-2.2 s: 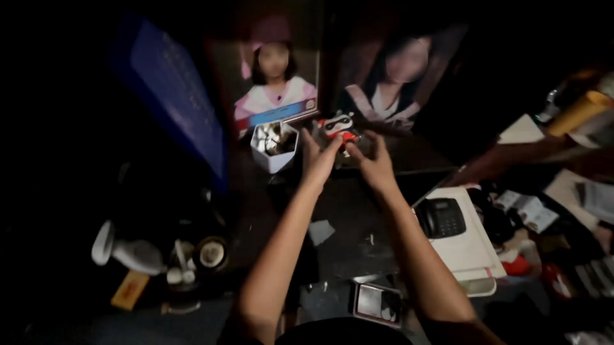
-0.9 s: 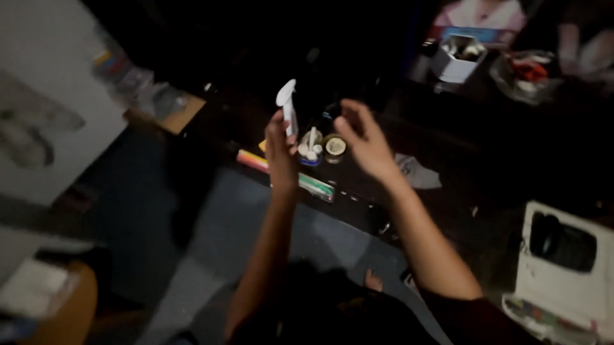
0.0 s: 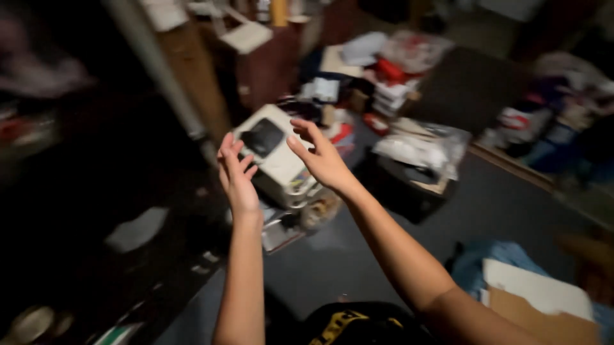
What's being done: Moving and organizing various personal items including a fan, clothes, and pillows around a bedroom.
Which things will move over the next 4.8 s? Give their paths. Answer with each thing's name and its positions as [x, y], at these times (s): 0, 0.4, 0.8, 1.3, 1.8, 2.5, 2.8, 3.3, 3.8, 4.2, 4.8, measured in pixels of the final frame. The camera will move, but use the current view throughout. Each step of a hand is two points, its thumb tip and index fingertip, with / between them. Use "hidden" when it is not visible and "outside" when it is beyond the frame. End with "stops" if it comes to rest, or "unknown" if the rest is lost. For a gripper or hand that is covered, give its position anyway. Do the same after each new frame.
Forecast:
clear zip bag with white contents: [422, 149] [422, 149] [422, 149] [422, 149] [411, 156] [426, 130] [420, 106] outside outside outside [563, 0]
dark woven plastic chair: [446, 115] [446, 115] [446, 115] [446, 115] [446, 115] [446, 115] [446, 115] [446, 115] [446, 115] [450, 89] [458, 86]
left hand: [222, 151]/[227, 136] [362, 98]/[362, 92] [417, 68]/[417, 67] [458, 60]/[458, 62] [437, 119]/[435, 118] [412, 97]/[413, 100] [398, 93]/[399, 98] [429, 60]/[431, 71] [525, 9]/[531, 11] [511, 52]/[500, 42] [514, 56]/[496, 50]
right hand: [290, 141]/[293, 122] [411, 109]/[413, 97] [451, 91]/[455, 84] [482, 90]/[484, 89] [449, 150]/[461, 156] [443, 113]/[438, 117] [438, 91]/[429, 94] outside outside outside outside

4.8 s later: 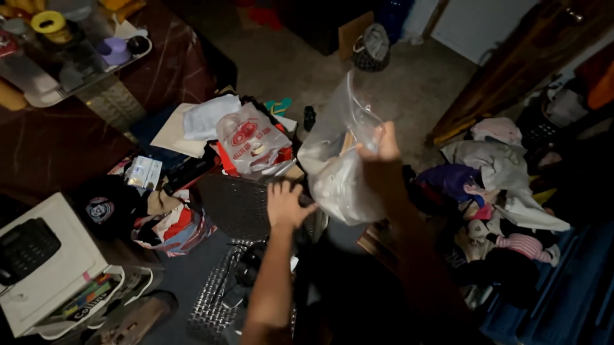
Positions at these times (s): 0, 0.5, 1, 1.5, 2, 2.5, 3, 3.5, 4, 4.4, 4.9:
clear zip bag with white contents: [341, 163] [333, 127] [302, 76] [320, 49] [307, 62] [254, 107] [271, 113] [288, 100] [230, 153] stops
dark woven plastic chair: [245, 230] [195, 223] [215, 212] stops
white plastic bag with red print: [252, 141] [252, 141] [252, 141] [252, 132] [234, 118] [172, 64] [216, 79] [267, 139] [266, 127] stops
left hand: [317, 203]/[300, 184] [257, 197]/[239, 177] [297, 164]/[277, 151] [260, 142]/[272, 138] [210, 104]/[220, 103] [168, 52]/[184, 65] [209, 76]/[216, 77] [297, 159]/[295, 170] [291, 148]/[295, 159] [257, 242]/[256, 247] [252, 278]/[255, 281]
right hand: [362, 142]/[375, 129] [343, 112]/[356, 100] [324, 67]/[333, 58] [330, 49]/[335, 41] [310, 62]/[311, 46] [265, 93]/[264, 92] [280, 96]/[293, 89] [286, 140]/[286, 141] [277, 116]/[279, 95] [186, 190]/[182, 188] [258, 250]/[240, 258]

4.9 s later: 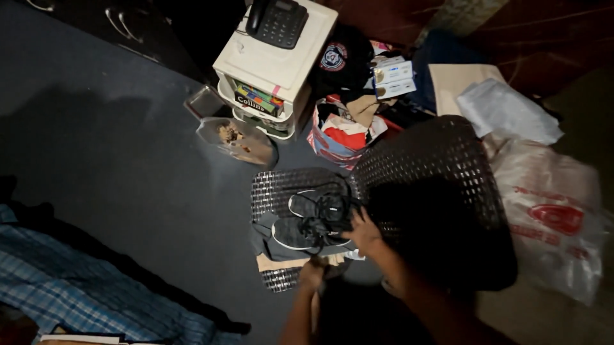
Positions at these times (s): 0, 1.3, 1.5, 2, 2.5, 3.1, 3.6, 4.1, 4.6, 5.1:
pair of black sneakers with white soles: [315, 220] outside outside [553, 271] [516, 249] [521, 273] [528, 303] hidden hidden hidden
small round white fan: [420, 287] [420, 287] [420, 287] [420, 287] [425, 291] [431, 296] outside outside outside outside
left hand: [329, 256]/[325, 256] outside outside [571, 286]/[566, 277] [491, 240]/[487, 228] [469, 274]/[466, 268] [398, 340]/[394, 317] outside outside outside
right hand: [363, 256]/[345, 236] outside outside [543, 271]/[536, 277] [477, 235]/[471, 232] [424, 321]/[417, 306] outside/[390, 329] outside outside outside

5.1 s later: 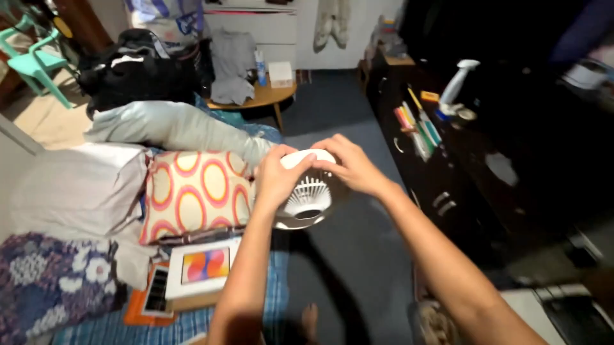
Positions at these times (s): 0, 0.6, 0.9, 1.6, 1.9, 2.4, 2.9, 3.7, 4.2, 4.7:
small round white fan: [302, 190] [307, 68] [304, 32] outside outside outside outside outside outside outside
black duffel bag of clothes: [139, 75] [139, 75] [139, 75] [139, 75] [139, 75] [139, 75] [146, 36] [138, 85] [136, 46] [129, 22]
left hand: [315, 159]/[297, 159] [312, 58]/[305, 57] [303, 26]/[296, 26] [225, 4]/[223, 7] [173, 30]/[167, 30] [142, 70]/[121, 52] [125, 14]/[112, 25] [167, 74]/[157, 68] [90, 32]/[78, 29] [101, 11]/[104, 15]
right hand: [316, 167]/[314, 152] [315, 55]/[315, 51] [307, 23]/[305, 20] [233, 3]/[232, 2] [203, 3]/[203, 3] outside outside [90, 11]/[90, 12] [73, 14]/[72, 15] [54, 11]/[52, 9]

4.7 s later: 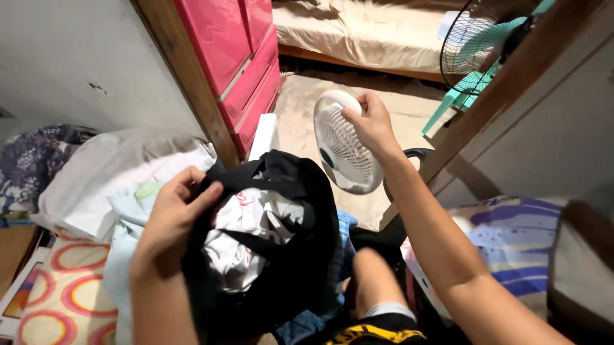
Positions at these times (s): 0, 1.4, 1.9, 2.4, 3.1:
small round white fan: [346, 144] outside outside outside outside
black duffel bag of clothes: [264, 240] hidden hidden hidden outside
right hand: [342, 111]/[352, 107] outside outside outside outside

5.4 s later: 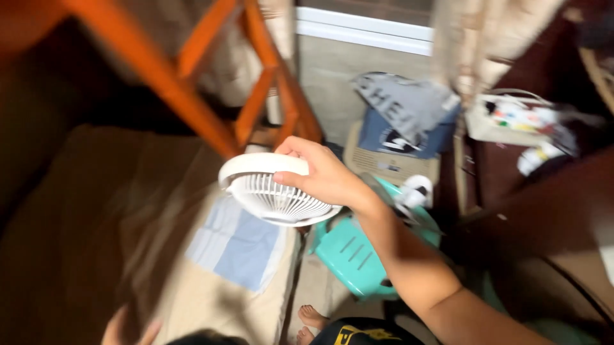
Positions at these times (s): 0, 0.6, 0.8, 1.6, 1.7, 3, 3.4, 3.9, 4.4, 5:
small round white fan: [279, 190] [442, 86] [473, 99] [541, 134] [538, 134] [545, 143] [540, 162] [540, 162] hidden hidden
right hand: [276, 178]/[279, 162] [480, 62]/[485, 48] [522, 64]/[535, 55] [580, 93]/[603, 86] [575, 97]/[600, 91] [547, 124]/[603, 104] [595, 139]/outside outside outside outside

